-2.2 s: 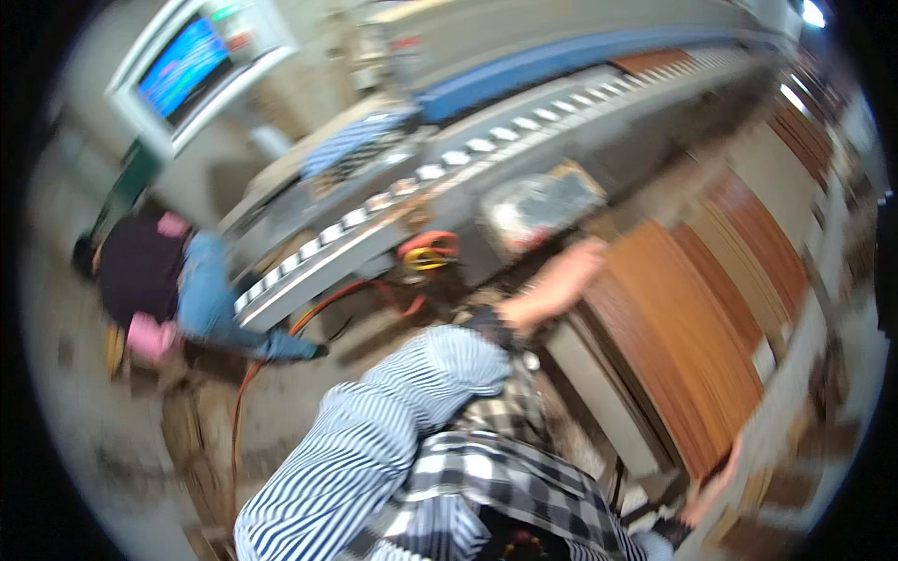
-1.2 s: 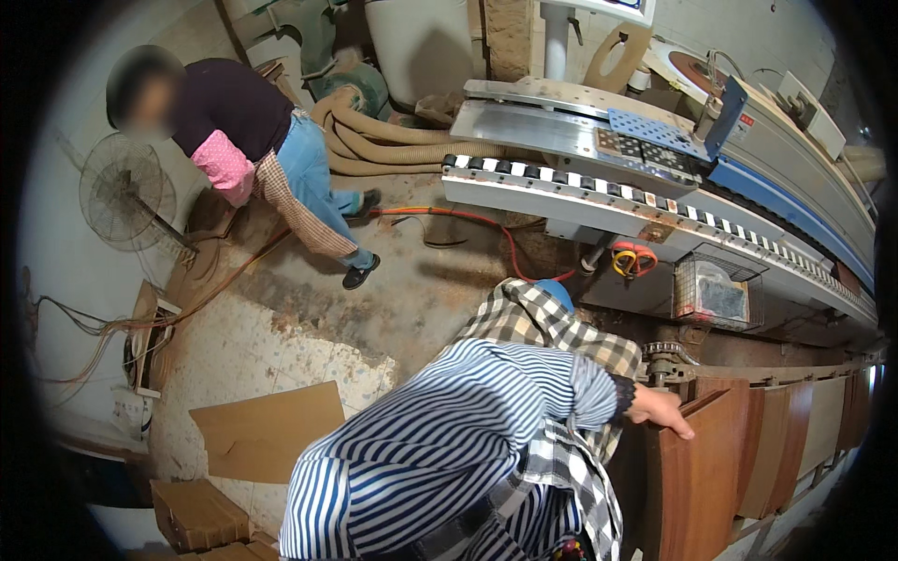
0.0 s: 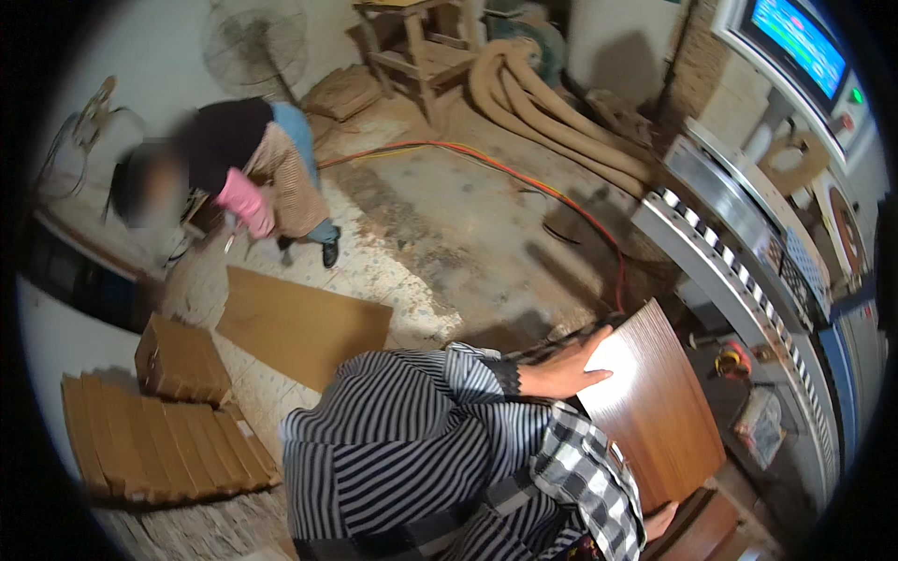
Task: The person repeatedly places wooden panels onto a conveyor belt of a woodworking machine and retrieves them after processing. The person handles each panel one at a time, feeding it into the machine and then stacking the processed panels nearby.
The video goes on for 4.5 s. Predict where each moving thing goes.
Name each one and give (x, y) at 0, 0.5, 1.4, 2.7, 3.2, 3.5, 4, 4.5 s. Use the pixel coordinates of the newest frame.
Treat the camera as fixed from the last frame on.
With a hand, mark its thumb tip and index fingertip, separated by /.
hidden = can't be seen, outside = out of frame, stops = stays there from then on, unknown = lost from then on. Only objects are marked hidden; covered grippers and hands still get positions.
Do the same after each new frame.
brown wood-grain panel: (654, 407) (720, 371) (814, 291) hidden hidden hidden hidden hidden
brown wood-grain panel: hidden (644, 437) (649, 420) (713, 413) (790, 313) (782, 272) (793, 281) (800, 287)
brown wood-grain panel: hidden hidden hidden (687, 429) (687, 429) (687, 429) (668, 425) (674, 426)
left hand: (606, 375)/(603, 329) (652, 325)/(657, 271) (686, 219)/(684, 190) (710, 251)/(719, 233) (674, 259)/(688, 224) (694, 235)/(696, 199) (700, 233)/(698, 190) (699, 232)/(694, 188)
right hand: (673, 503)/(686, 501) (739, 471)/(747, 450) (666, 507)/(676, 505) (700, 511)/(705, 492) (759, 405)/(759, 385) (703, 472)/(717, 462) (662, 494)/(657, 500) (670, 498)/(668, 488)

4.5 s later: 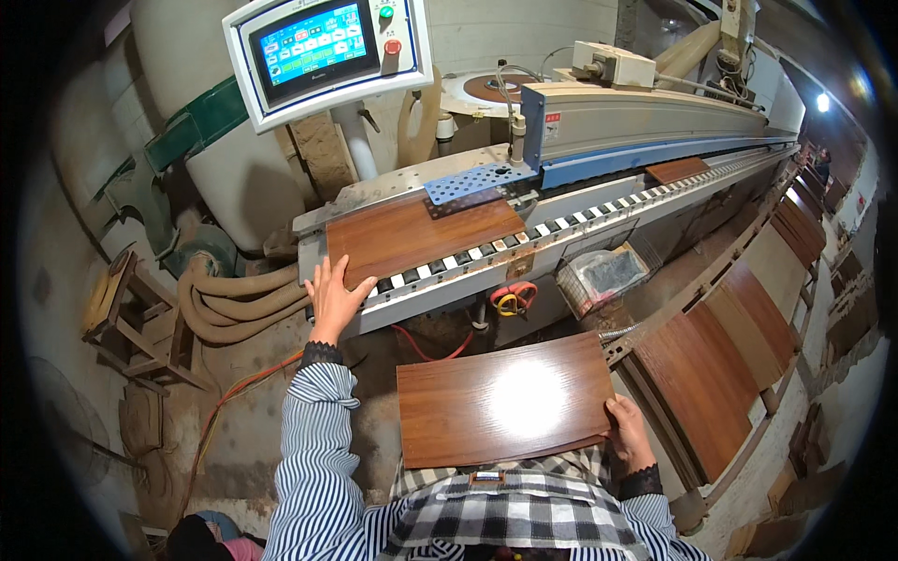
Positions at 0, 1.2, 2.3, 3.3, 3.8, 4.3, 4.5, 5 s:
brown wood-grain panel: (422, 236) (434, 235) (721, 164) stops
brown wood-grain panel: (505, 401) (506, 400) (505, 400) (408, 240) (415, 240) stops
left hand: (372, 282)/(342, 258) (349, 290)/(336, 268) (422, 260)/(410, 234) (370, 284)/(352, 260) (359, 284)/(331, 261) stops
right hand: (610, 400)/(603, 396) (606, 403)/(601, 397) (616, 407)/(604, 389) (613, 383)/(618, 362) (607, 400)/(611, 408) (608, 399)/(600, 395) stops

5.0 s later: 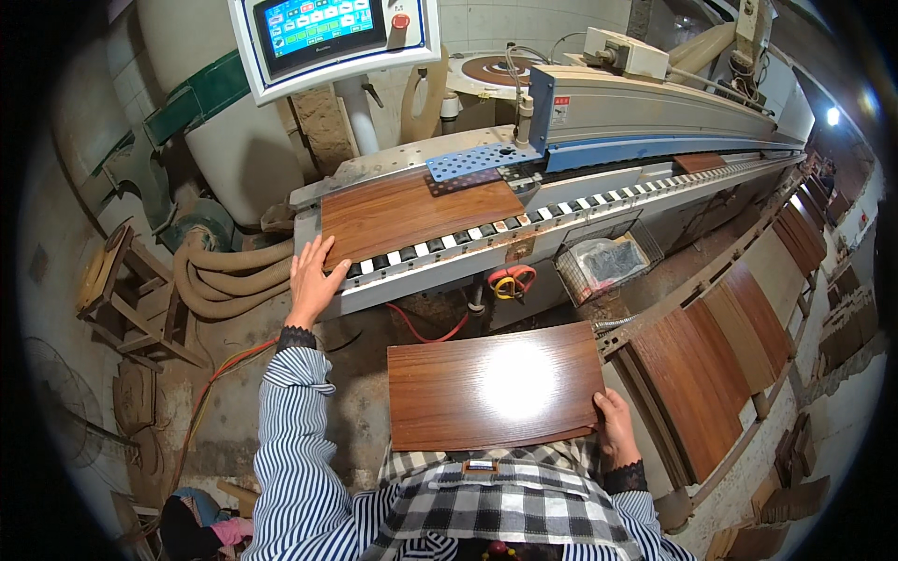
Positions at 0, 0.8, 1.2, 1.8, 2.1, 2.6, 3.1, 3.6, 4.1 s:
brown wood-grain panel: (420, 217) (435, 212) (460, 204) (541, 194) stops
brown wood-grain panel: (495, 388) (494, 389) (494, 389) (495, 384) (490, 313) (428, 235) (425, 213) stops
brown wood-grain panel: hidden hidden hidden hidden (482, 408) (482, 408) (495, 395) (500, 389) (492, 389)
right hand: (597, 394)/(591, 391) (597, 395)/(591, 392) (596, 397)/(590, 392) (605, 401)/(595, 381) (607, 358)/(598, 335) (571, 307)/(564, 289) (590, 405)/(601, 394) (603, 388)/(609, 394) (597, 390)/(590, 387)

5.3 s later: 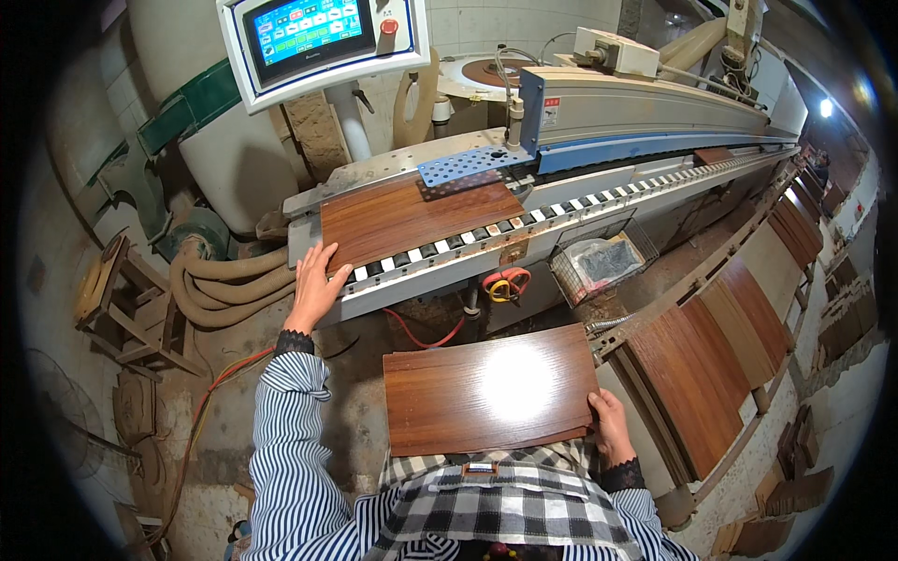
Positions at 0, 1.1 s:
brown wood-grain panel: (418, 219) (496, 200)
left hand: (348, 269)/(333, 245) (430, 238)/(409, 214)

